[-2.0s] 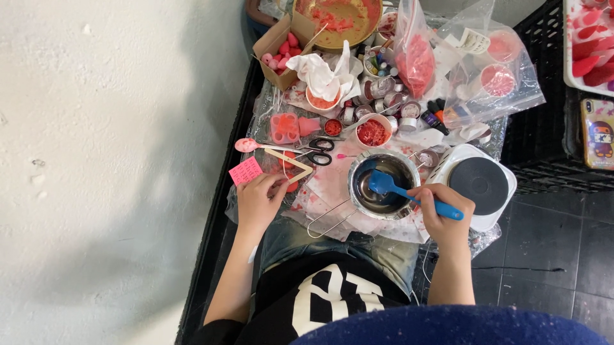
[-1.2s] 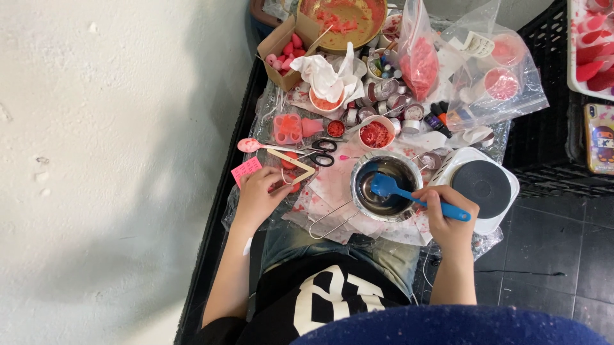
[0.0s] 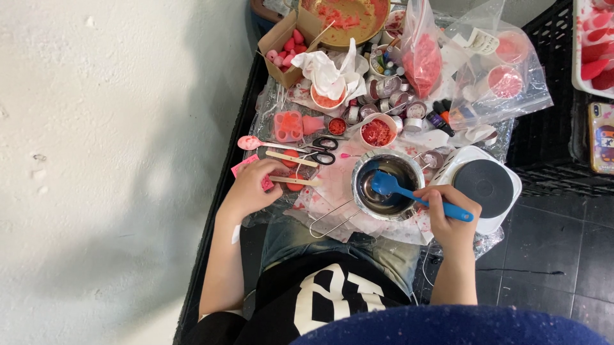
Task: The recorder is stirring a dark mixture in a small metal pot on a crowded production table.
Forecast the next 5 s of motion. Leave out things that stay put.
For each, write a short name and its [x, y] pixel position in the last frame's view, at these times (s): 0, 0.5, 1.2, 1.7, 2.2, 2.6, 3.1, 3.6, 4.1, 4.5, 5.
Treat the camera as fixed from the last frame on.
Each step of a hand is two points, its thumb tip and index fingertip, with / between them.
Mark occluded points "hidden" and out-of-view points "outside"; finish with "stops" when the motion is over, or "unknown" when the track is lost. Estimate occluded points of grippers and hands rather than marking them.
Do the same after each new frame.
left hand: [277, 189]/[283, 172] [292, 165]/[292, 154] [289, 163]/[284, 155] [286, 165]/[282, 156] [290, 166]/[286, 157] [288, 163]/[285, 157] [281, 162]/[279, 157] [286, 160]/[281, 155] [288, 160]/[285, 155] [285, 164]/[282, 154] [296, 189]/[294, 178]
right hand: [433, 188]/[424, 195] [433, 188]/[424, 194] [432, 186]/[423, 193] [431, 186]/[423, 193] [431, 187]/[423, 193] [431, 187]/[423, 193] [432, 187]/[423, 193] [422, 191]/[415, 191] [438, 189]/[427, 192] [428, 197]/[421, 200] [422, 194]/[416, 194]

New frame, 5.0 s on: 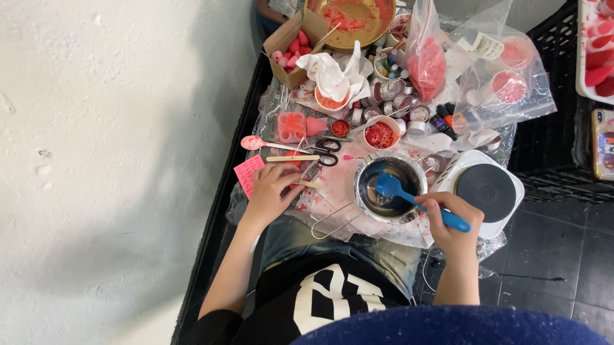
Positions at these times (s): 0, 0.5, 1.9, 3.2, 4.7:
blue silicone spatula: [421, 202] [421, 210] [439, 212] stops
wooden craft stick: [306, 183] [307, 183] [326, 188] [325, 188] [315, 183]
left hand: [302, 188]/[300, 176] [301, 189]/[300, 178] [320, 199]/[325, 171] [315, 192]/[316, 175] [344, 224]/[350, 194]
right hand: [429, 196]/[423, 196] [423, 205]/[421, 206] [454, 199]/[441, 204] stops

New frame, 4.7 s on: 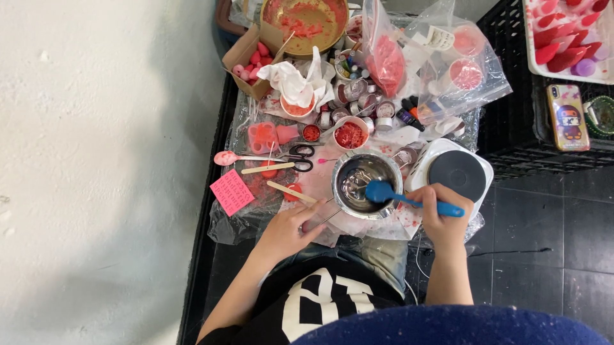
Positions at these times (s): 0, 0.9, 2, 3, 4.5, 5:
blue silicone spatula: [413, 201] [407, 202] [401, 198] [406, 206] [412, 194] [414, 190]
wooden craft stick: [292, 192] [292, 192] [279, 199] stops
small red candle mold: [293, 193] [293, 193] [279, 198] stops
left hand: [324, 229]/[327, 198] [285, 210]/[271, 200] [282, 211]/[267, 187] [277, 198]/[274, 190] [341, 220]/[339, 194] [340, 222]/[337, 196]
right hand: [426, 185]/[415, 197] [419, 190]/[410, 197] [411, 189]/[403, 193] [415, 193]/[406, 198] [424, 177]/[411, 188] [430, 169]/[415, 180]

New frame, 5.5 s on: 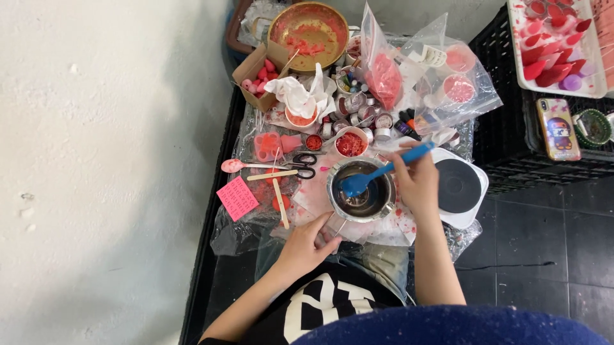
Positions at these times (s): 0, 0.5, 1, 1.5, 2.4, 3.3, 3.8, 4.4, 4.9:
blue silicone spatula: [387, 169] [373, 173] [373, 173] [373, 173] [373, 173] [381, 180] [387, 188] [391, 194] [388, 198]
small bottle with black cap: hidden hidden hidden hidden hidden [263, 112] [287, 155] [322, 168] [312, 167]
left hand: [338, 240]/[331, 210] [255, 231]/[255, 227] [315, 98]/[315, 94] [317, 86]/[314, 88] [325, 86]/[311, 83] [258, 125]/[260, 111] [292, 178]/[284, 144] [326, 177]/[318, 160] [316, 178]/[314, 165]
right hand: [395, 156]/[404, 146] [396, 166]/[429, 141] [378, 160]/[360, 140] [361, 157]/[360, 137] [402, 139]/[454, 118] [394, 176]/[394, 174] [402, 181]/[398, 179] [411, 181]/[403, 188] [410, 184]/[401, 195]

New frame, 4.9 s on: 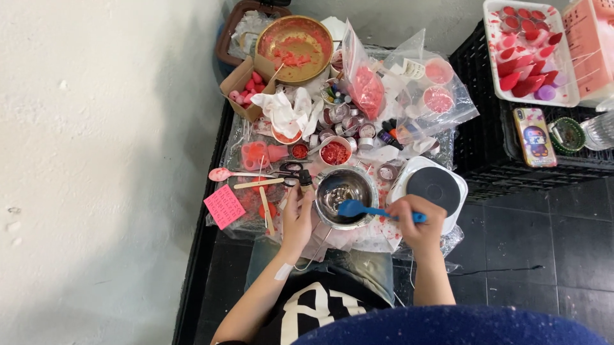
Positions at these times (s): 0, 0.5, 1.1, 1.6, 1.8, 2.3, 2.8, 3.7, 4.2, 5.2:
right hand: [401, 199]/[393, 210] [371, 206]/[374, 204] [381, 201]/[379, 209] [395, 192]/[387, 208] [394, 197]/[387, 212] [390, 196]/[388, 209] [381, 199]/[380, 209] [386, 188]/[384, 202] [388, 179]/[384, 197] [383, 179]/[384, 199]

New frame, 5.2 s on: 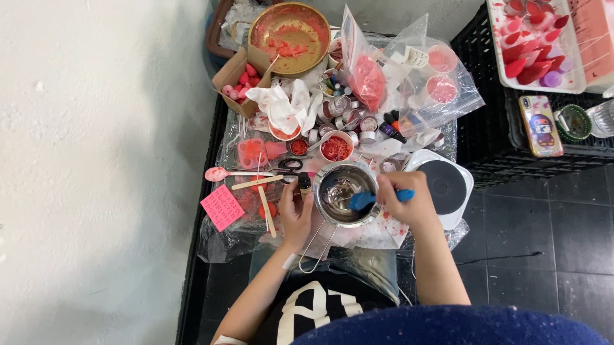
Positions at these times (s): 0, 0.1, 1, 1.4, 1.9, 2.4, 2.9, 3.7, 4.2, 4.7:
blue silicone spatula: [380, 197] [368, 194] [373, 202] [375, 192] [388, 183] [369, 201] [384, 199] stops
right hand: [379, 176]/[381, 196] [369, 182]/[369, 191] [373, 186]/[377, 202] [377, 177]/[377, 191] [392, 188]/[390, 177] [381, 201]/[377, 206] [394, 191]/[386, 202] [399, 191]/[392, 211] [405, 185]/[397, 206] [401, 182]/[395, 206]

